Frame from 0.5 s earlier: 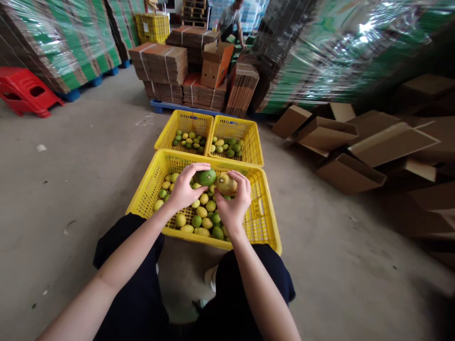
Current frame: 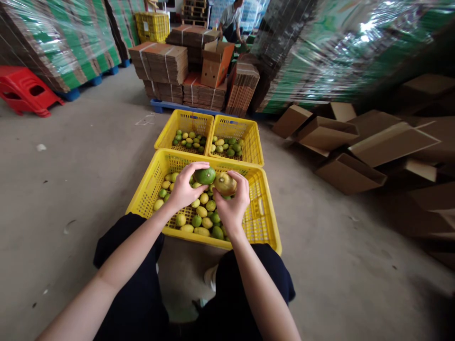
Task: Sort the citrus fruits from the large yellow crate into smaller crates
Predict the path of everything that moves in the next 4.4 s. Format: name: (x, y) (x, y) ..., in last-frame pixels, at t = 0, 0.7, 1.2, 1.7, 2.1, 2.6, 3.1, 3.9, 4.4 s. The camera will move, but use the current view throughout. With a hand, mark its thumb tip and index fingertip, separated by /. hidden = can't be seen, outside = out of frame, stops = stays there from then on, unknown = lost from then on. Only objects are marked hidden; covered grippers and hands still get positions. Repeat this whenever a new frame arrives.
small green citrus fruit: (205, 176) (205, 176) (207, 175) (204, 175) (203, 176) (195, 179) (194, 179) stops
large yellow lemon: (225, 184) (225, 183) (228, 181) (222, 183) (222, 184) (224, 189) stops
left hand: (207, 184)/(210, 169) (209, 186)/(208, 167) (201, 175)/(200, 168) (210, 180)/(207, 172) (195, 169)/(202, 168) (198, 168)/(201, 176) (194, 166)/(199, 169) (193, 167)/(197, 169) (187, 174)/(199, 173)
right hand: (218, 187)/(226, 174) (216, 187)/(227, 174) (233, 178)/(230, 170) (217, 179)/(221, 176) (230, 175)/(223, 175) (229, 175)/(220, 178) (227, 174)/(222, 178) (224, 179)/(221, 179) (225, 182)/(215, 180)

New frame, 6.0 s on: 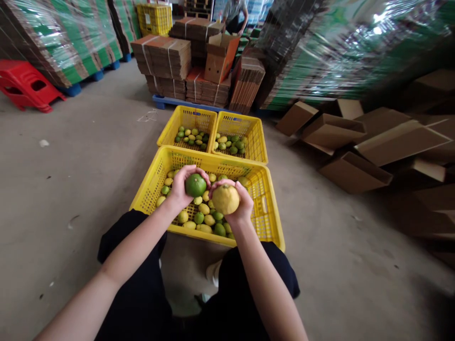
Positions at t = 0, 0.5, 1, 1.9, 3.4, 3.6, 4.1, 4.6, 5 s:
small green citrus fruit: (196, 186) (200, 179) (200, 176) (202, 176) (207, 176) (205, 171) (200, 181) (197, 178) (195, 178)
large yellow lemon: (226, 199) (221, 187) (216, 184) (220, 181) (225, 181) (227, 179) (222, 183) (222, 186) (221, 192)
left hand: (195, 167)/(199, 172) (195, 171)/(204, 170) (198, 170)/(200, 166) (203, 163)/(207, 177) (211, 186)/(209, 167) (207, 181)/(205, 161) (209, 179)/(207, 176) (193, 168)/(200, 169) (193, 166)/(200, 173)
right hand: (233, 177)/(225, 183) (226, 176)/(217, 177) (221, 178)/(216, 177) (224, 172)/(212, 177) (218, 186)/(226, 170) (213, 186)/(229, 166) (215, 180)/(217, 176) (228, 174)/(223, 174) (226, 177)/(220, 179)

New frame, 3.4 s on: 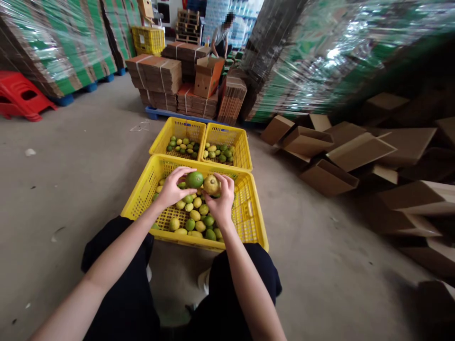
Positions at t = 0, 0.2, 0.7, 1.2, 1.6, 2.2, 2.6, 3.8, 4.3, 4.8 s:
small green citrus fruit: (195, 180) (193, 176) (189, 185) (186, 183) (184, 183) (183, 182) (182, 185) (182, 187) (183, 185) (187, 184)
large yellow lemon: (211, 185) (212, 183) (208, 187) (208, 189) (208, 195) (211, 194) (209, 196) (207, 197) (204, 197) (207, 188)
left hand: (198, 190)/(197, 172) (194, 185)/(192, 167) (196, 183)/(195, 181) (183, 173)/(189, 175) (183, 172)/(189, 179) (180, 170)/(188, 173) (179, 175)/(188, 176) (180, 179)/(191, 180) (184, 174)/(189, 177) (192, 188)/(191, 173)
right hand: (205, 190)/(212, 175) (200, 189)/(214, 172) (202, 183)/(204, 180) (214, 179)/(210, 179) (213, 181)/(207, 183) (218, 186)/(213, 185) (213, 186)/(208, 186) (211, 185)/(204, 186) (207, 183)/(201, 187) (198, 194)/(207, 178)

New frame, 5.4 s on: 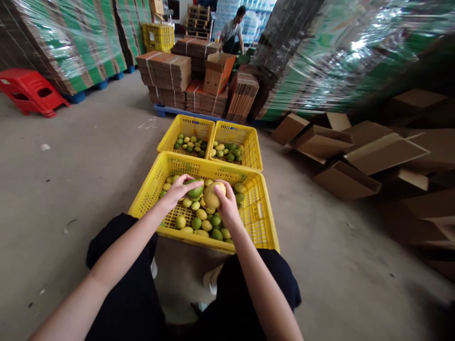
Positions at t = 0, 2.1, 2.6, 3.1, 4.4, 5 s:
left hand: (203, 183)/(197, 180) (178, 216)/(176, 219) (178, 215)/(176, 218) (180, 220)/(180, 224) (188, 224)/(184, 212) (186, 223)/(183, 212)

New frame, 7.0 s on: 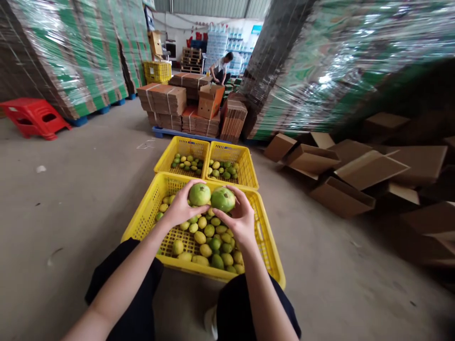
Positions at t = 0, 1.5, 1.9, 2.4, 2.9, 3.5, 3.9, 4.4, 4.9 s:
large pale green citrus fruit: (199, 194) (192, 194) (200, 195) (202, 195) (198, 194) (201, 199) (210, 200) (222, 197) (227, 198)
large darker green citrus fruit: (223, 199) (215, 198) (225, 198) (225, 196) (220, 200) (213, 202) (210, 203) (205, 205) (203, 192)
left hand: (210, 205)/(205, 185) (192, 186)/(198, 183) (204, 209)/(203, 185) (206, 208)/(211, 190) (195, 181)/(204, 183) (202, 189)/(200, 192) (199, 194)/(208, 189) (211, 218)/(210, 194) (208, 202)/(207, 178)
right hand: (212, 208)/(225, 187) (205, 211)/(217, 185) (214, 208)/(226, 185) (217, 205)/(224, 187) (225, 192)/(216, 194) unknown

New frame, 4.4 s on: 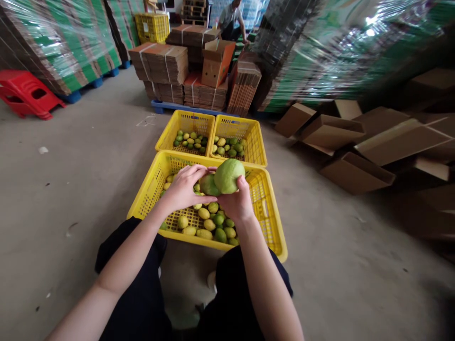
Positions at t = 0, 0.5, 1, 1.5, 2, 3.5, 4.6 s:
large darker green citrus fruit: (210, 185) (207, 171) (208, 175) (210, 178) (208, 175) (203, 177) (205, 177)
left hand: (217, 198)/(215, 173) (213, 182)/(212, 155) (212, 186)/(212, 157) (210, 184)/(218, 169) (215, 187)/(214, 162) (200, 160)/(210, 173) (209, 172)/(210, 170)
right hand: (237, 174)/(208, 171) (219, 180)/(232, 169) (224, 180)/(235, 164) (227, 182)/(240, 167) (218, 182)/(235, 169) (224, 176)/(224, 172) (225, 174)/(224, 177)

